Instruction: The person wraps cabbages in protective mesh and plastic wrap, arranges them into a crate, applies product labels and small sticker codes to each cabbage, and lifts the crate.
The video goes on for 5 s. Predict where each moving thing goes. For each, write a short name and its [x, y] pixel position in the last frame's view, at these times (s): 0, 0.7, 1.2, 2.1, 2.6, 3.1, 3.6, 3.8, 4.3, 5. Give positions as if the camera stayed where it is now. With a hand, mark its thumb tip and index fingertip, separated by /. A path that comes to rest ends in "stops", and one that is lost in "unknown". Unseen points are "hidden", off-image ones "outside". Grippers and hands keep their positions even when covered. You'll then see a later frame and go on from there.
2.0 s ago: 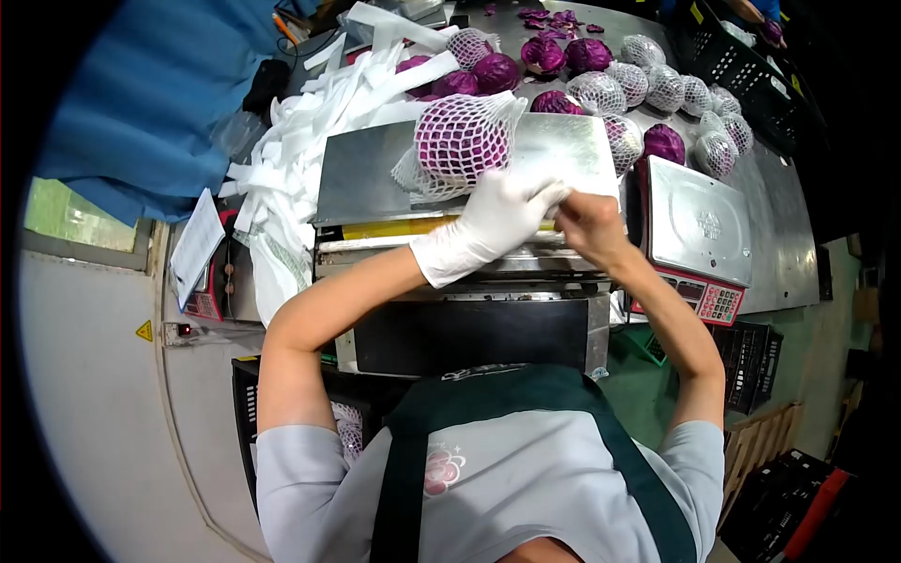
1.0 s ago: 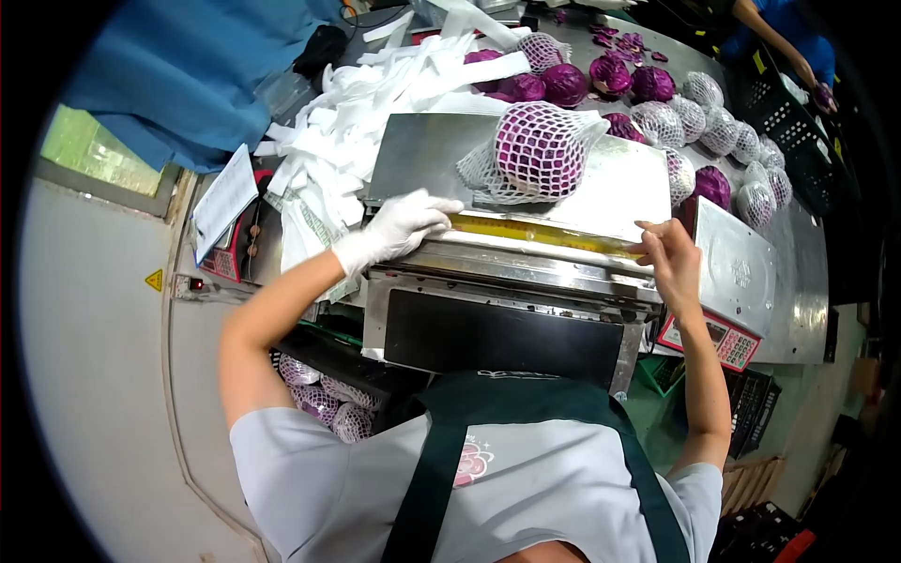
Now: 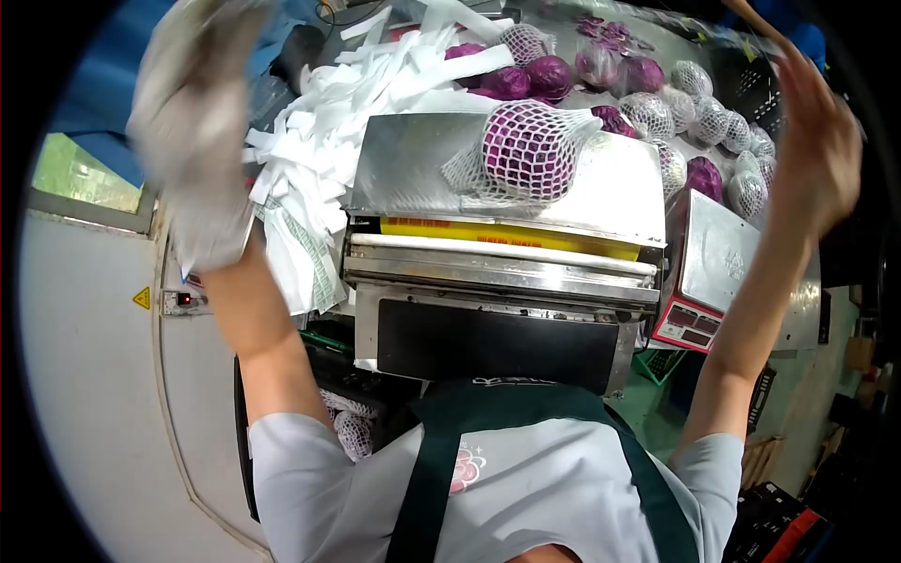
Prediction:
red cabbage in white mesh: [528, 149] [532, 154] [528, 195] [508, 386] [511, 372] [492, 464] [459, 491] [489, 483] [541, 454] [336, 499]
sheet of clear plastic wrap: [514, 84] [486, 154] [528, 200] [507, 383] [511, 374] [490, 467] [450, 498] [480, 491] [533, 468] [328, 513]
left hand: [241, 29]/outside [408, 110]/[390, 85] [512, 251]/[492, 152] [459, 363]/[467, 383] [439, 336]/[438, 330] [499, 390]/[535, 390] [456, 438]/[477, 430] [440, 417]/[454, 407] [514, 501]/[501, 446] [326, 546]/[308, 521]
right hand: [824, 103]/[808, 71] [557, 200]/[583, 156] [569, 227]/[573, 192] [578, 383]/[556, 417] [587, 349]/[592, 370] [512, 421]/[547, 425] [357, 517]/[361, 505] [399, 526]/[404, 518] [524, 430]/[501, 444] [310, 489]/[323, 477]

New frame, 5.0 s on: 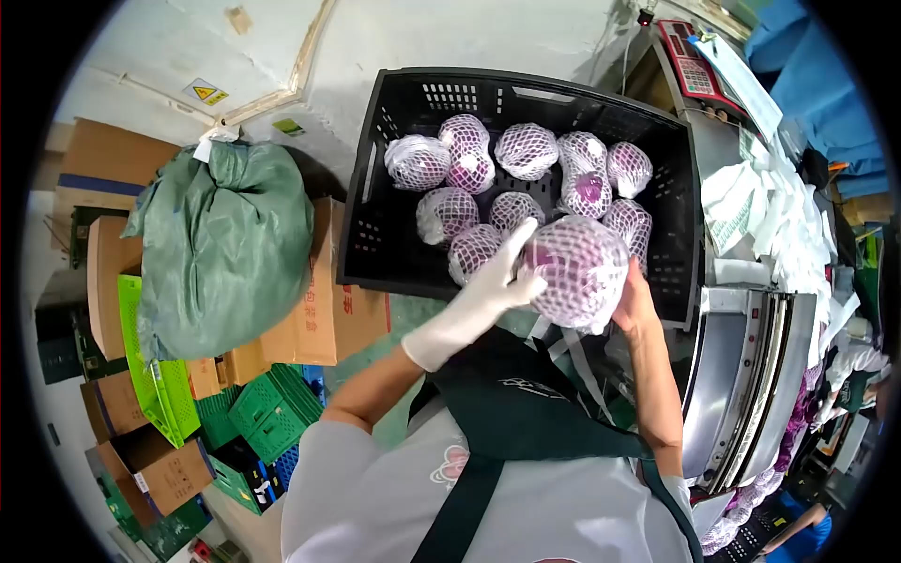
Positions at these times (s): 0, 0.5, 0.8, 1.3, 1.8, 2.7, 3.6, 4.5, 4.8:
red cabbage in white mesh: [574, 270] [488, 235] [396, 246] stops
sheet of clear plastic wrap: [574, 270] [485, 224] [395, 234] hidden hidden hidden hidden hidden hidden
strip of product labels: hidden hidden hidden hidden [616, 449] [635, 489] [578, 309] [494, 268] [507, 259]
green and yellow product label: hidden hidden hidden hidden hidden hidden [611, 225] [633, 158] [635, 159]
left hand: [543, 285]/[532, 223] [415, 160]/[411, 195] [418, 131]/[411, 165] [433, 175]/[423, 179] [441, 223]/[423, 210] [448, 258]/[443, 243] [539, 344]/[532, 324] [496, 294]/[478, 283] [502, 288]/[484, 273]
right hand: [631, 256]/[591, 244] [544, 195]/[496, 202] [406, 246]/[406, 202] [553, 290]/[557, 268] [617, 484]/[615, 490] [656, 491]/[653, 483] [628, 223]/[622, 247] [618, 150]/[635, 143] [612, 154]/[637, 143]

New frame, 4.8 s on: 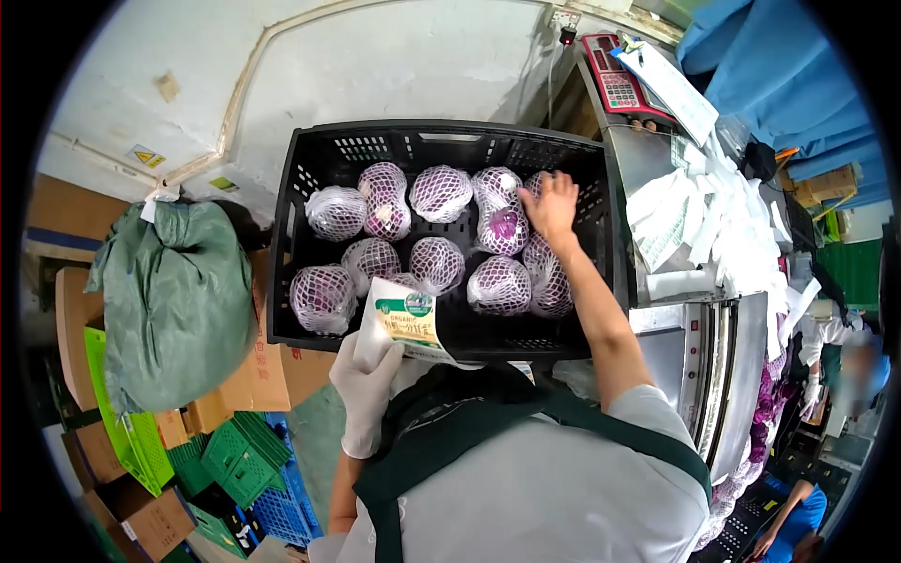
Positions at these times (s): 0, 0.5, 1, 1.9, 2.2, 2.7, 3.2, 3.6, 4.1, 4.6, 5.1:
strip of product labels: [400, 318] [405, 362] [443, 320] [402, 339] [398, 351] [407, 362] [385, 341] [419, 363] [414, 315] [389, 358] [333, 345]
green and yellow product label: hidden [421, 361] [443, 244] [496, 211] stops
green and yellow product label: hidden hidden hidden hidden [410, 349] [413, 364] [391, 341] [426, 362] [410, 293] [430, 190] [423, 199]
left hand: [396, 346]/[380, 333] [398, 368]/[354, 318] [446, 372]/[445, 352] [407, 362]/[401, 348] [398, 349]/[348, 296] [412, 335]/[396, 335] [374, 326]/[371, 322] [422, 354]/[404, 331] [421, 344]/[388, 316] [378, 364]/[366, 347] [309, 356]/[292, 330]
right hand: [523, 188]/[549, 173] [417, 361]/[413, 341] [440, 224]/[452, 205] [442, 277]/[424, 245] [414, 333]/[411, 321] [404, 301]/[395, 297] [398, 331]/[396, 319] [408, 186]/[416, 188] [401, 265]/[394, 267] [421, 192]/[426, 155] [394, 341]/[368, 324]

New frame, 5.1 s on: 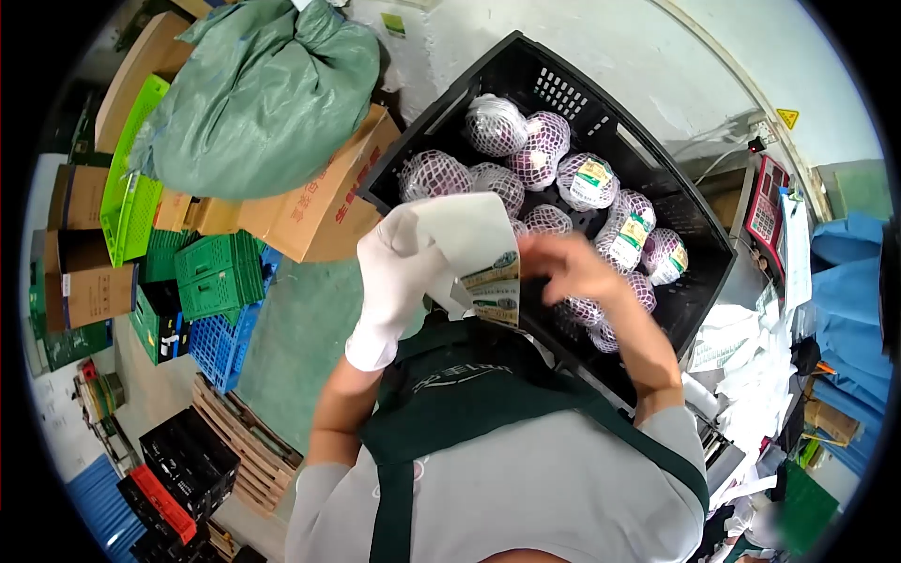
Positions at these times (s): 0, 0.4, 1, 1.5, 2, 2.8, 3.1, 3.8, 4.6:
strip of product labels: [476, 253] [467, 286] [512, 257] [284, 265] [456, 283] [376, 261] [389, 262] [430, 297] [298, 279]
green and yellow product label: [493, 274] [470, 292] [544, 172] [537, 152] stops
green and yellow product label: hidden hidden hidden [272, 240] [456, 282] [489, 120] [480, 118] [489, 121] [489, 121]
green and yellow product label: hidden hidden hidden hidden hidden [377, 243] [393, 245] [434, 294] [432, 179]
left hand: [440, 245]/[439, 206] [461, 308]/[447, 219] [508, 306]/[505, 273] [303, 295]/[293, 282] [448, 304]/[446, 258] [386, 288]/[378, 275] [393, 299]/[384, 282] [443, 284]/[423, 292] [307, 308]/[298, 296]
right hand: [536, 291]/[512, 256] [485, 304]/[479, 288] [561, 150]/[560, 152] [533, 162]/[546, 131] [488, 282]/[484, 283] [489, 106]/[524, 86] [469, 134]/[489, 97] [447, 301]/[456, 290] [414, 172]/[443, 132]

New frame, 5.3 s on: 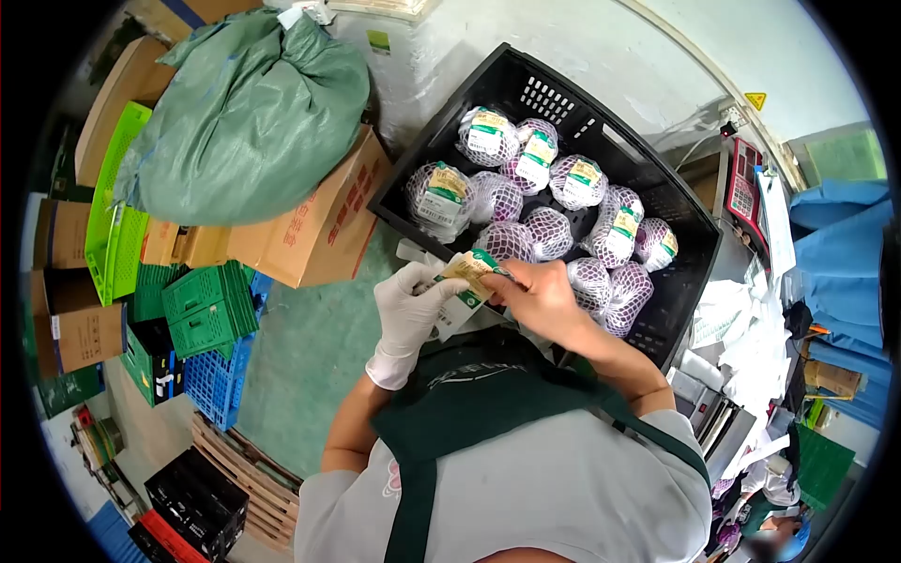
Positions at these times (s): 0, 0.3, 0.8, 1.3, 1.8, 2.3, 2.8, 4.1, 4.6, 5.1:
strip of product labels: [465, 286] [457, 293] [437, 291] [483, 298] [483, 315] [305, 271] [452, 288] [504, 285] [539, 323] [509, 268]
green and yellow product label: [469, 277] [523, 164] [492, 195] stops
green and yellow product label: hidden [461, 278] [441, 275] [482, 302] [483, 315] [508, 249] stops
green and yellow product label: hidden hidden hidden hidden hidden [295, 253] [450, 281] [558, 235] stops
green and yellow product label: hidden hidden hidden hidden hidden hidden hidden [508, 273] [534, 322] [589, 280]
left hand: [453, 291]/[441, 277] [457, 321]/[450, 296] [436, 316]/[428, 301] [477, 327]/[460, 231] [475, 284]/[468, 284] [311, 291]/[309, 280] [453, 320]/[451, 300] [491, 310]/[486, 294] [540, 316]/[529, 307] [498, 299]/[493, 276]
right hand: [486, 281]/[492, 282] [526, 162]/[535, 159] [485, 205]/[484, 178] [505, 286]/[506, 279] [507, 310]/[511, 301] [507, 248]/[534, 227] [526, 260]/[514, 221] [561, 251]/[577, 215] [564, 323]/[563, 320] [596, 277]/[622, 261]

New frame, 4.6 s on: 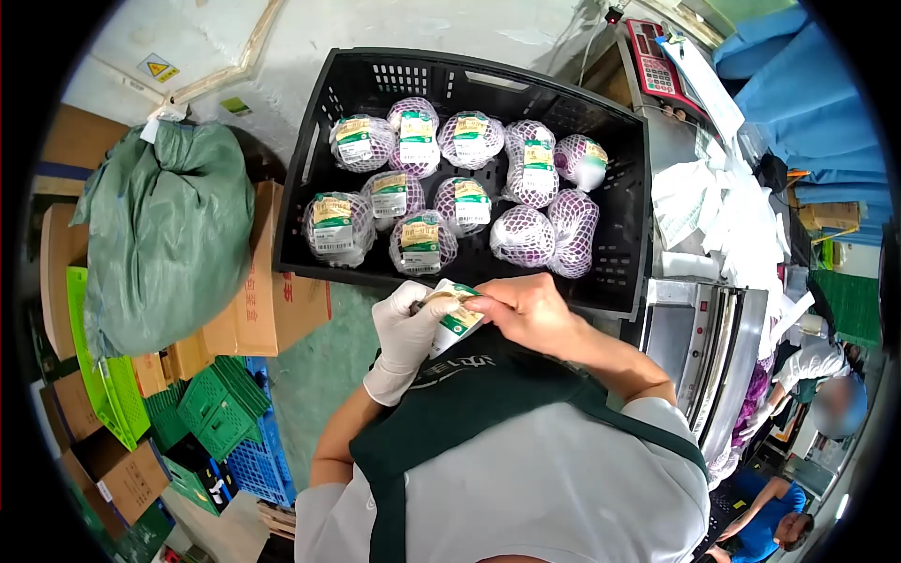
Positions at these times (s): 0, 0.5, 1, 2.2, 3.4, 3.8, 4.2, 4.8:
strip of product labels: [452, 312] [401, 271] [463, 284] [440, 281] [542, 395] [589, 466] [618, 485] [605, 490]
green and yellow product label: [453, 311] [519, 231] stops
green and yellow product label: hidden [405, 257] [470, 274] [579, 236] stops
left hand: [454, 303]/[440, 299] [402, 307]/[391, 286] [448, 324]/[435, 280] [438, 316]/[430, 297] [544, 396]/[558, 355] [596, 450]/[607, 443] [612, 477]/[631, 475] [616, 486]/[620, 475]
right hand: [474, 304]/[473, 301] [521, 227]/[544, 198] [511, 261]/[499, 243] [581, 249]/[587, 216] [540, 417]/[548, 405] [610, 468]/[618, 456] [613, 491]/[621, 485] [615, 497]/[619, 495]

